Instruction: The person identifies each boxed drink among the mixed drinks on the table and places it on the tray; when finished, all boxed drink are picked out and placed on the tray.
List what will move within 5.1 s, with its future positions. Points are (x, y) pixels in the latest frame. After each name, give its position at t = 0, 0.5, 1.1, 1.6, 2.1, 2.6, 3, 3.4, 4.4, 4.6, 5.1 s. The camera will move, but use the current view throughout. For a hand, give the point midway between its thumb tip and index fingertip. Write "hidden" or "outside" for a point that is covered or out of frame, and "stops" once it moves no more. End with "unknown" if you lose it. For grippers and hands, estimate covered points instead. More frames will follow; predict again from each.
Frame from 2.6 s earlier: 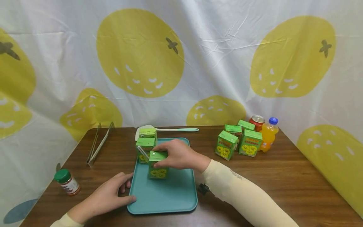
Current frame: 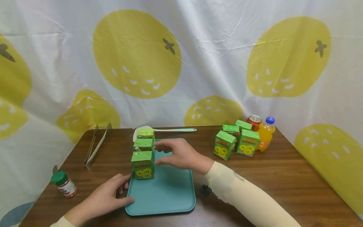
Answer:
green drink carton with yellow flowers: (224, 146) (224, 146) (224, 146) (224, 146) (224, 146) (224, 146) (224, 144) (224, 144) (218, 145) (215, 144) (206, 140)
right hand: (159, 152) (179, 149) (203, 136) (216, 130) (223, 133) (223, 135) (222, 137) (223, 139) (219, 138) (216, 138) (208, 134)

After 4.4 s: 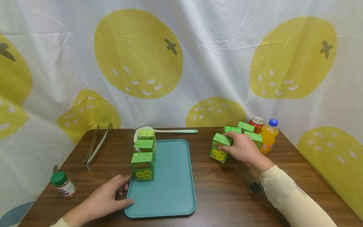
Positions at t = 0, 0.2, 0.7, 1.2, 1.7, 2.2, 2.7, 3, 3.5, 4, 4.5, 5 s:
green drink carton with yellow flowers: (220, 148) (217, 148) (208, 143) (192, 140) (183, 139) (177, 139) (173, 140) stops
right hand: (221, 140) (218, 139) (209, 136) (193, 133) (184, 132) (178, 133) (174, 134) (174, 133) (172, 132) (172, 132) (175, 131) (181, 133)

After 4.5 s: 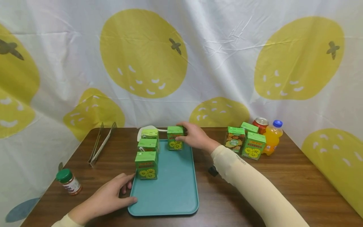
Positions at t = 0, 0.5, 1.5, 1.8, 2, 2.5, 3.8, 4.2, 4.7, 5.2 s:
right hand: (178, 130) (185, 132) (208, 137) (216, 137) (222, 136) (235, 135) (250, 133) (250, 135) (249, 137) (248, 140)

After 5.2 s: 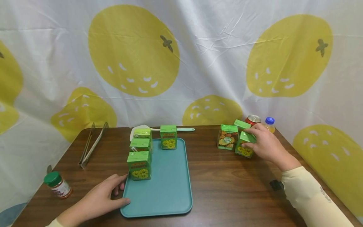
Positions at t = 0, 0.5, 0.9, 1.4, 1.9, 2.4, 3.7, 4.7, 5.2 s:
green drink carton with yellow flowers: (245, 144) (246, 145) (245, 145) (244, 145) (242, 147) (239, 149) (204, 147) (181, 145) (172, 145)
right hand: (241, 137) (242, 139) (242, 139) (242, 139) (239, 140) (237, 141) (203, 140) (179, 138) (171, 139)

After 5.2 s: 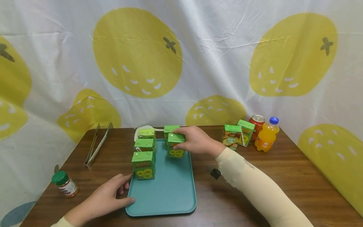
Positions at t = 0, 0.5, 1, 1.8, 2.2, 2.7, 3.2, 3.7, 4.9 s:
right hand: (174, 139) (171, 141) (170, 141) (171, 140) (176, 138) (191, 134) (208, 130) (221, 128) (232, 129)

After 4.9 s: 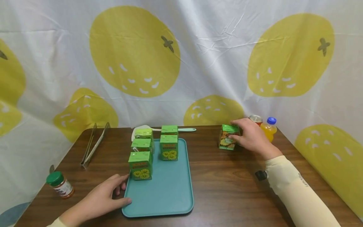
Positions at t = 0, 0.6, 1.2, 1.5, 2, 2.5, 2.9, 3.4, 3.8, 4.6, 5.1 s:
green drink carton with brown picture: (229, 137) (229, 138) (228, 138) (227, 138) (224, 139) (221, 140) (216, 144) (208, 146) (203, 149) (188, 155) (178, 158)
right hand: (229, 129) (227, 130) (227, 132) (227, 132) (224, 134) (221, 136) (216, 138) (209, 141) (203, 144) (188, 149) (178, 151)

